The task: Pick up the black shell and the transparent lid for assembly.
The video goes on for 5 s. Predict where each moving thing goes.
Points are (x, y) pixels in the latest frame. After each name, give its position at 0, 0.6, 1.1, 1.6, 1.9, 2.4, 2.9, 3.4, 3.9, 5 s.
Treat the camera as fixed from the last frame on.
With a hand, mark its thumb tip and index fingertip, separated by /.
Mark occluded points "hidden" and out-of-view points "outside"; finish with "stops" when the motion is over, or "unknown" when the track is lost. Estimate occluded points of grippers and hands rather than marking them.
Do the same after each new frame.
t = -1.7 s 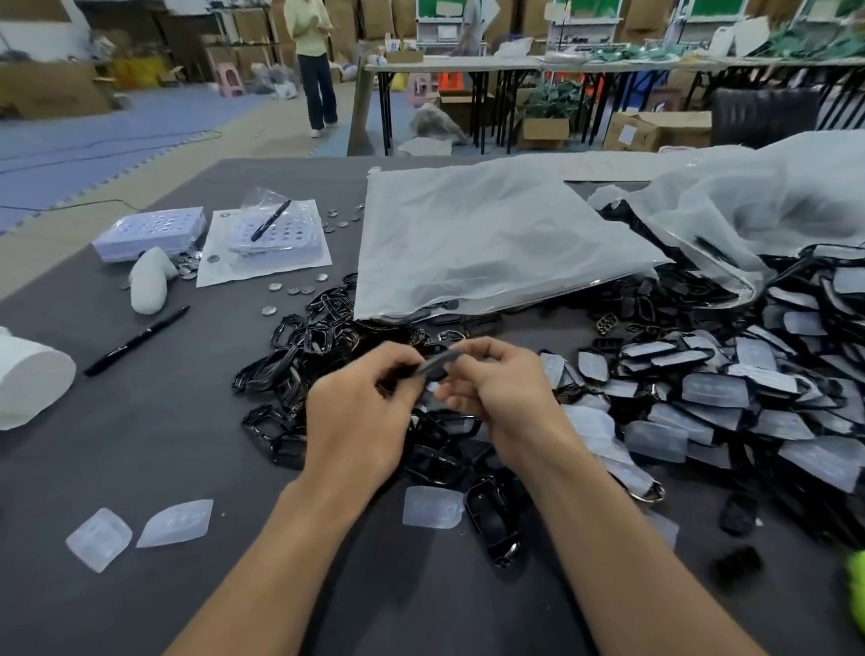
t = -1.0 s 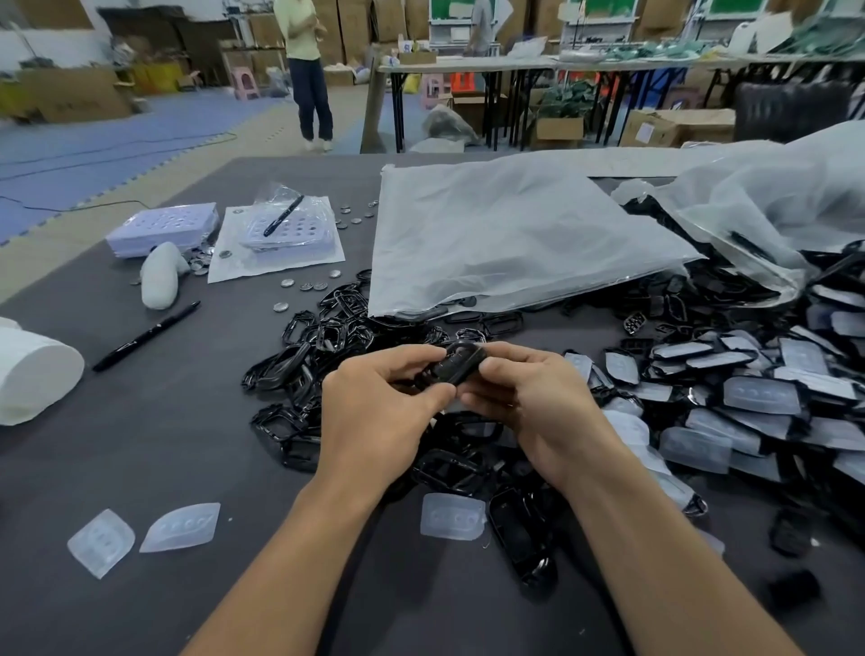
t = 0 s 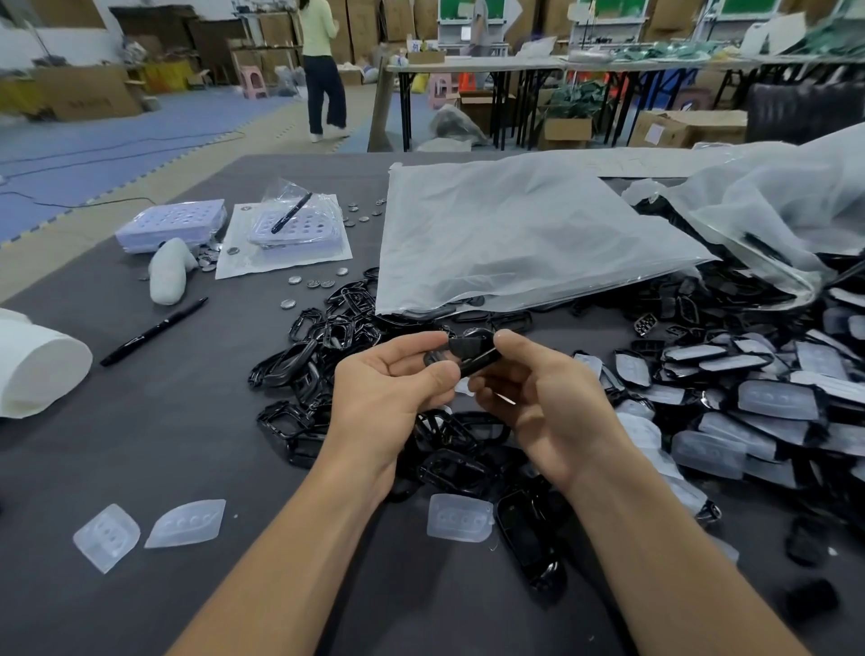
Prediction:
black key fob shell: (466, 353) (458, 361) (461, 354) (455, 358) (457, 366) (449, 360) (432, 365) (455, 351) (458, 351) (359, 338)
left hand: (459, 369)/(449, 338) (455, 363)/(449, 339) (470, 360)/(458, 318) (449, 368)/(462, 340) (448, 364)/(458, 337) (455, 363)/(463, 344) (425, 370)/(431, 350) (445, 366)/(456, 360) (454, 336)/(464, 356) (356, 339)/(356, 316)
right hand: (487, 338)/(469, 349) (469, 354)/(471, 360) (463, 368)/(456, 367) (463, 361)/(478, 360) (463, 366)/(467, 370) (464, 372)/(467, 366) (434, 395)/(434, 371) (474, 358)/(452, 368) (471, 358)/(458, 350) (437, 410)/(439, 401)

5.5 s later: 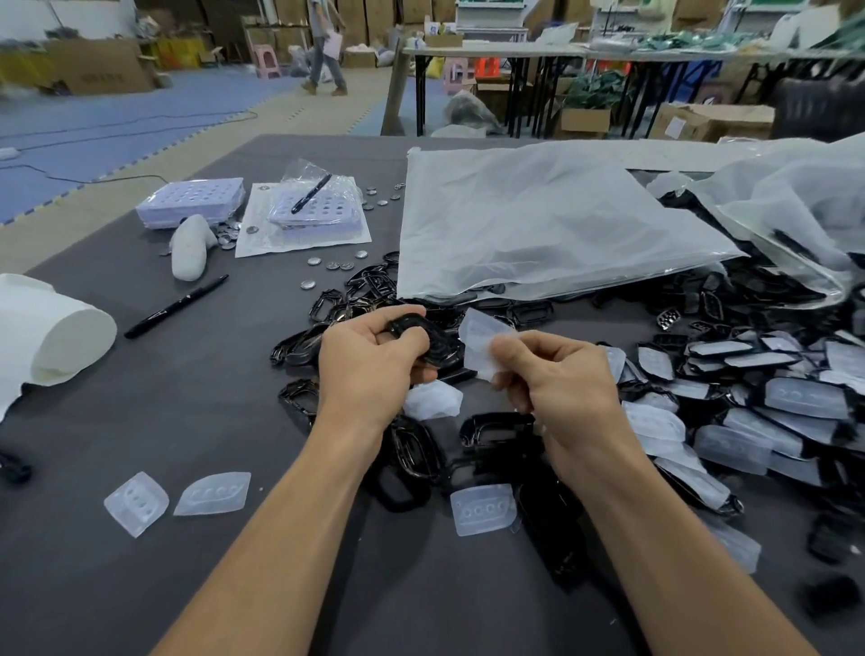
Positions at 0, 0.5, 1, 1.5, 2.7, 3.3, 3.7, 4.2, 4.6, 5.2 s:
black key fob shell: (424, 338) (397, 329) (450, 349) (455, 347) (490, 377) (491, 377) (476, 361) (479, 362) (483, 363) (483, 372)
transparent plastic lid: (484, 341) (474, 379) (518, 332) (521, 347) (486, 373) (490, 377) (476, 361) (479, 363) (483, 364) (481, 374)
left hand: (417, 337)/(428, 313) (397, 331)/(409, 307) (439, 344)/(456, 321) (444, 342)/(463, 322) (464, 349)/(501, 347) (466, 366)/(501, 349) (449, 360)/(486, 342) (461, 359)/(479, 344) (466, 363)/(481, 351) (474, 359)/(482, 361)
right hand: (485, 340)/(486, 353) (482, 385)/(472, 372) (525, 326)/(527, 320) (527, 336)/(528, 345) (481, 356)/(483, 350) (492, 332)/(492, 344) (498, 354)/(493, 351) (497, 354)/(494, 342) (501, 350)/(492, 346) (492, 357)/(487, 356)

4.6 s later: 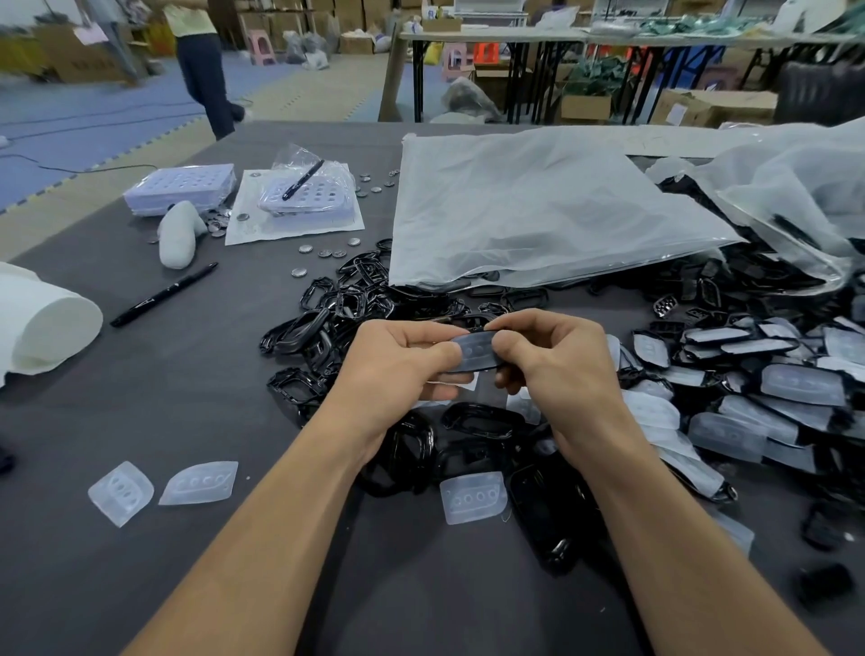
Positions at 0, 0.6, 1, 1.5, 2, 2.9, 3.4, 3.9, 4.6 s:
black key fob shell: (476, 350) (475, 360) (478, 351) (488, 345) (487, 343) (489, 346) (488, 343) (488, 343) (503, 331)
left hand: (458, 351)/(473, 338) (466, 346)/(474, 349) (460, 343)/(474, 341) (457, 359)/(476, 352) (462, 353)/(466, 351) (456, 360)/(471, 358) (452, 360)/(475, 346) (465, 350)/(473, 349) (487, 354)/(494, 290)
right hand: (494, 337)/(484, 333) (485, 345)/(479, 344) (480, 345)/(475, 334) (496, 343)/(489, 329) (500, 329)/(482, 318) (475, 344)/(477, 343) (506, 329)/(488, 334) (503, 329)/(489, 335) (499, 339)/(488, 330)

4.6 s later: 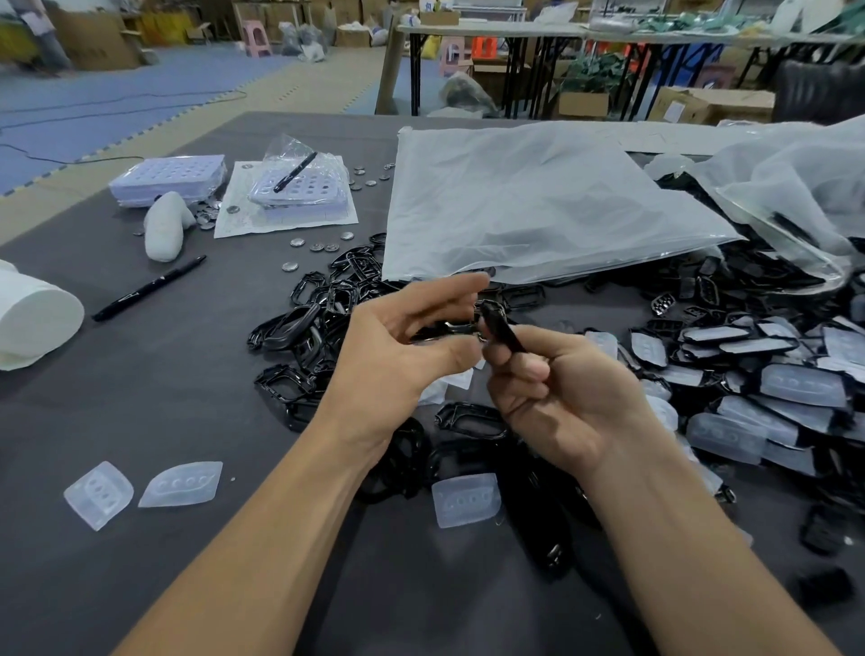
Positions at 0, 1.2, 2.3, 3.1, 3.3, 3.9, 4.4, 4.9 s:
black key fob shell: (499, 327) (463, 338) (470, 335) (484, 341) (482, 346) (481, 360) (481, 357) (477, 350)
transparent plastic lid: hidden hidden hidden (484, 338) (482, 346) (477, 360) (468, 358) (473, 350)
left hand: (482, 351)/(490, 285) (470, 334)/(469, 322) (466, 335)/(466, 315) (449, 344)/(467, 319) (468, 343)/(473, 321) (455, 358)/(460, 316) (448, 363)/(456, 312) (458, 349)/(464, 321)
right hand: (494, 336)/(483, 326) (467, 353)/(466, 339) (474, 324)/(453, 346) (484, 338)/(493, 330) (479, 346)/(489, 338) (483, 348)/(478, 344) (493, 337)/(480, 336) (478, 349)/(478, 339)

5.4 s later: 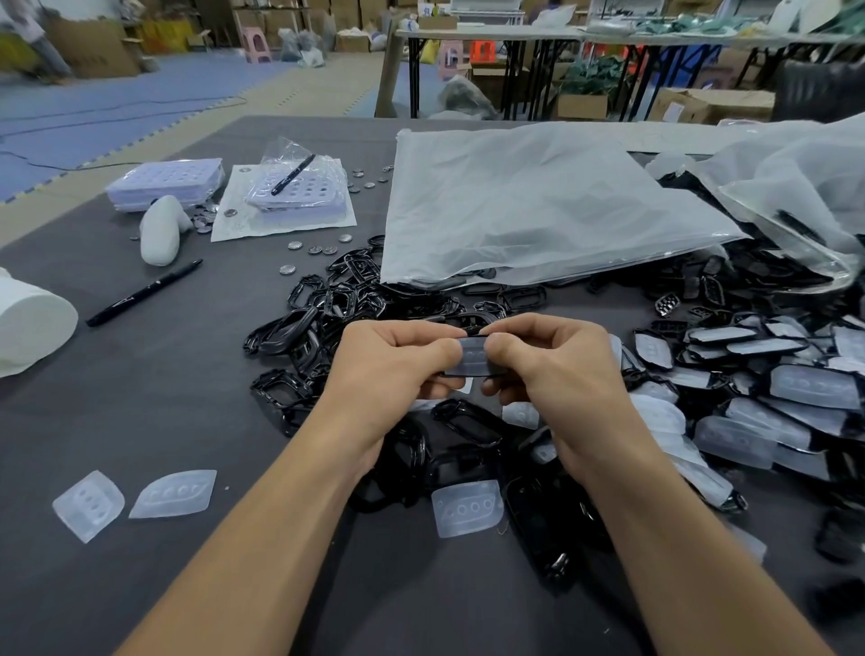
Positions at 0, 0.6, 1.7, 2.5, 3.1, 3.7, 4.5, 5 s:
black key fob shell: (476, 356) (482, 358) (485, 355) (486, 349) (473, 335) (466, 331) (470, 337) (470, 341)
transparent plastic lid: (473, 356) (478, 359) (482, 357) (483, 348) (476, 335) (517, 305) (514, 313) (485, 343)
left hand: (456, 351)/(469, 340) (459, 362)/(474, 354) (465, 365)/(478, 357) (462, 358)/(474, 342) (453, 345)/(453, 327) (442, 345)/(442, 328) (456, 345)/(453, 333) (456, 339)/(474, 334)
right hand: (487, 347)/(481, 346) (483, 355)/(483, 348) (496, 355)/(494, 342) (494, 335)/(489, 334) (494, 326)/(509, 340) (529, 317)/(541, 313) (521, 321)/(535, 318) (499, 328)/(498, 320)

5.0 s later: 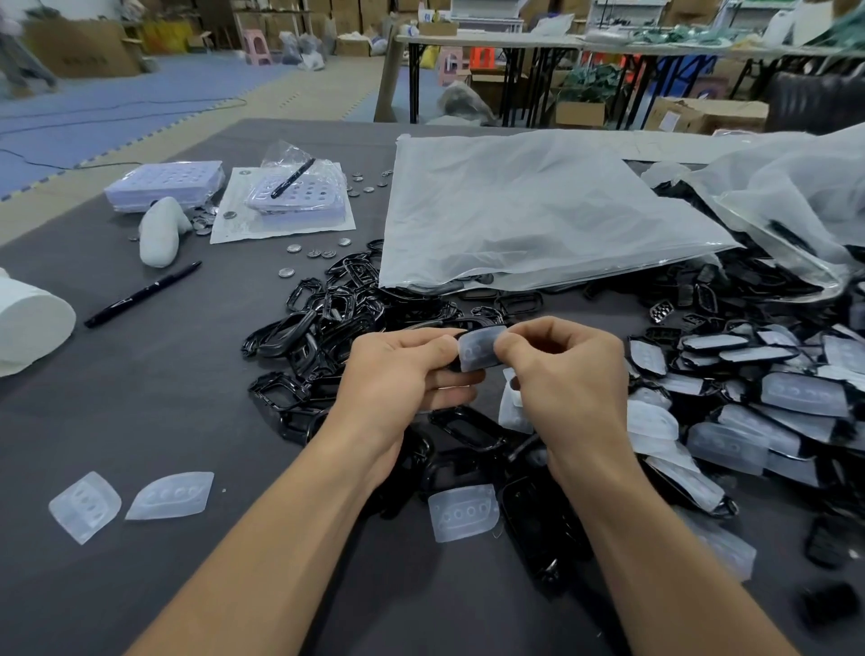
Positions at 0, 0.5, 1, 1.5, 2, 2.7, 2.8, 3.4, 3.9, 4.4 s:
black key fob shell: (468, 346) (471, 351) (480, 351) (474, 352) (490, 347) (491, 344) (510, 348) (793, 358) hidden hidden
transparent plastic lid: (482, 348) (476, 350) (476, 352) (470, 355) (482, 348) (488, 344) (510, 348) (791, 352) hidden hidden
left hand: (454, 344)/(471, 339) (465, 359)/(472, 346) (461, 358)/(466, 343) (457, 342)/(467, 349) (465, 352)/(468, 360) (466, 345)/(472, 348) (494, 343)/(496, 344) (773, 361)/(763, 371) (511, 313)/(528, 322) (456, 341)/(461, 322)
right hand: (496, 333)/(495, 325) (491, 339)/(496, 350) (486, 341)/(502, 325) (477, 343)/(478, 340) (489, 338)/(488, 335) (504, 342)/(496, 331) (532, 349)/(522, 341) (806, 366)/(828, 373) (685, 304)/(653, 313) (517, 309)/(511, 295)

